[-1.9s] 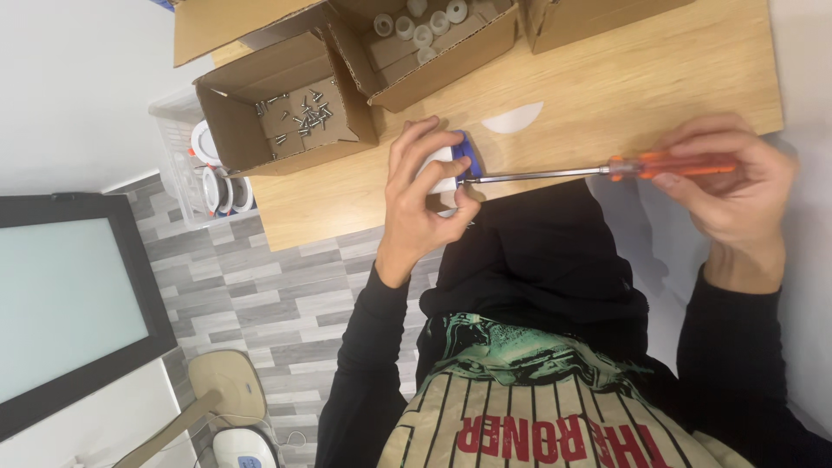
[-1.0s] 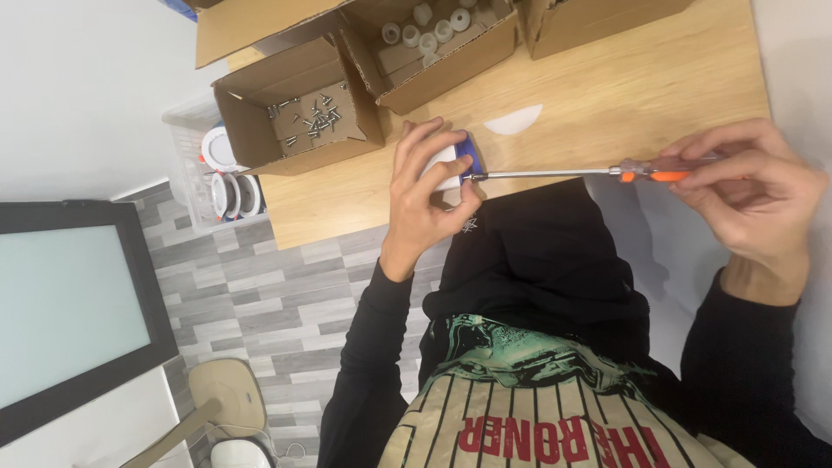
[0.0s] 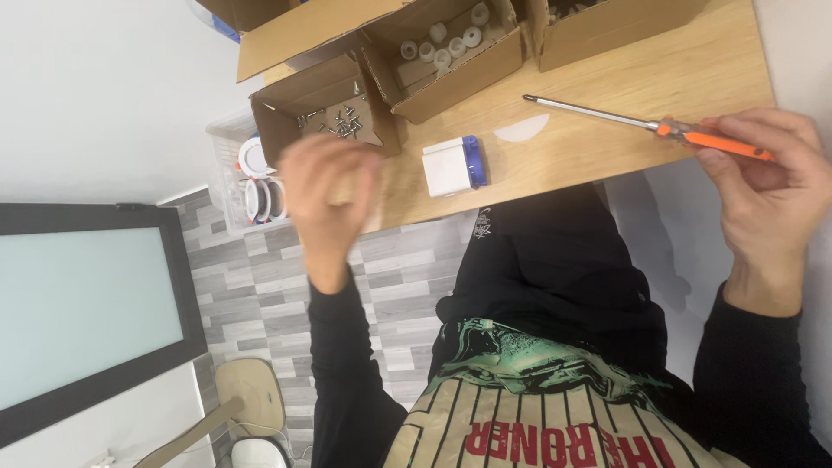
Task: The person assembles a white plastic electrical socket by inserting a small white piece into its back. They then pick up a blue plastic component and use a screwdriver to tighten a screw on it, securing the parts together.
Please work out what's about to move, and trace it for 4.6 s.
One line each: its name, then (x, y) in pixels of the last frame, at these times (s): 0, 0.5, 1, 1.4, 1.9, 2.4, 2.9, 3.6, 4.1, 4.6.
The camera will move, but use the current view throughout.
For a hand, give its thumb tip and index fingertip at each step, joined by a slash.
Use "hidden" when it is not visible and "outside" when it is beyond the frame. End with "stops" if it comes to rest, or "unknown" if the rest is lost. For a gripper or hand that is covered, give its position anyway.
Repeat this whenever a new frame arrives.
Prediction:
orange-handled screwdriver: (657, 127) (644, 117) (636, 111) (636, 112) (636, 112) (636, 112) (636, 112) (636, 112) (551, 103) (603, 52)
blue lidded socket with black back: (474, 161) (482, 170) (465, 166) (460, 171) (457, 174) (486, 154) (528, 99) outside outside outside
white square socket housing: (446, 168) (466, 167) (486, 167) (487, 169) (486, 173) (459, 172) stops
thin black gasket: hidden hidden hidden hidden hidden (500, 154) (542, 92) outside hidden hidden
left hand: (376, 157)/(372, 162) (503, 195)/(493, 145) (496, 194)/(484, 144) (492, 207)/(472, 154) (484, 202)/(468, 155) (507, 208)/(497, 137) (552, 160)/(540, 68) outside outside outside
right hand: (695, 144)/(724, 125) (688, 129)/(701, 113) (667, 123)/(681, 107) (546, 156)/(549, 129) (486, 200)/(465, 133) (524, 162)/(502, 104) (550, 81)/(552, 71) outside (556, 123)/(558, 99) (616, 73)/(590, 45)

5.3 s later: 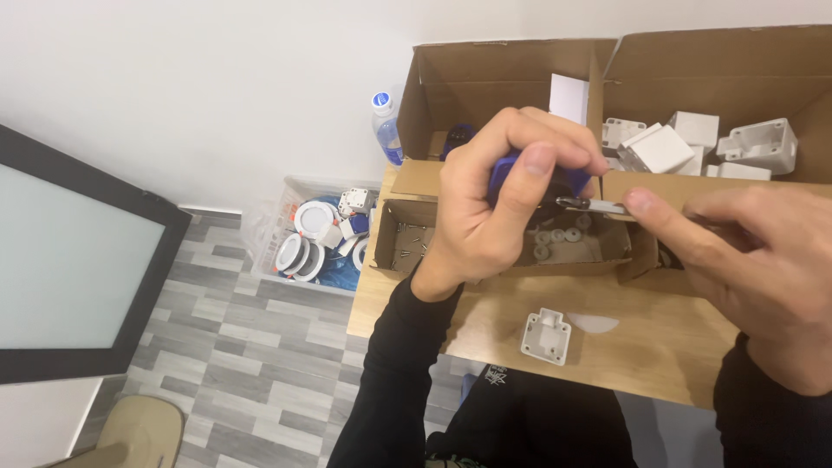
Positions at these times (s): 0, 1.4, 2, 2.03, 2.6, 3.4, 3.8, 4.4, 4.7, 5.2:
orange-handled screwdriver: (637, 212) (670, 212) (690, 212) (691, 212) (678, 214) (695, 209) (705, 215) (763, 199) (745, 225) (724, 237)
blue lidded socket with black back: (543, 183) (556, 170) (567, 164) (567, 164) (553, 152) (573, 152) (574, 147) (625, 165) (632, 183) (649, 188)
left hand: (545, 152)/(575, 167) (543, 131)/(572, 145) (557, 113)/(583, 144) (558, 113)/(583, 144) (526, 107)/(554, 130) (553, 98)/(581, 126) (554, 108)/(581, 115) (655, 207)/(646, 110) (653, 216)/(692, 123) (648, 233)/(704, 107)
right hand: (672, 201)/(640, 203) (687, 178)/(603, 184) (693, 189)/(600, 174) (690, 186)/(599, 174) (692, 186)/(591, 173) (680, 189)/(594, 167) (644, 206)/(636, 180) (685, 219)/(716, 159) (649, 236)/(697, 167) (645, 232)/(673, 169)

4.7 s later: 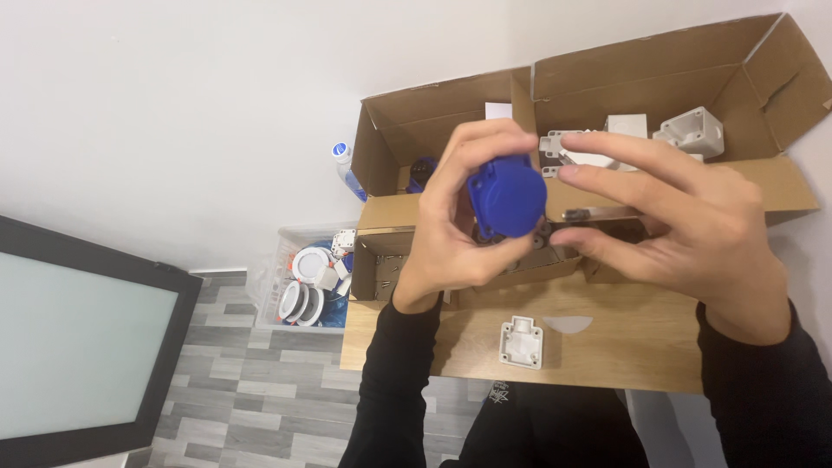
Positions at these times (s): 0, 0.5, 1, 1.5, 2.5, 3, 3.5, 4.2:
orange-handled screwdriver: (618, 216) (602, 229) (629, 212) (617, 188) (642, 187) (647, 193) (605, 234) (614, 215)
blue lidded socket with black back: (507, 196) (532, 197) (521, 208) (508, 201) (525, 173) (545, 179) (533, 181) (437, 198)
left hand: (538, 221)/(531, 143) (540, 236)/(551, 126) (489, 187)/(528, 171) (478, 159)/(519, 176) (535, 203)/(531, 128) (558, 216)/(536, 135) (534, 212)/(525, 186) (403, 149)/(434, 162)
right hand: (549, 238)/(567, 174) (543, 235)/(549, 178) (557, 273)/(558, 194) (590, 222)/(545, 168) (591, 192)/(582, 151) (577, 180)/(586, 151) (582, 196)/(570, 169) (574, 215)/(564, 164)

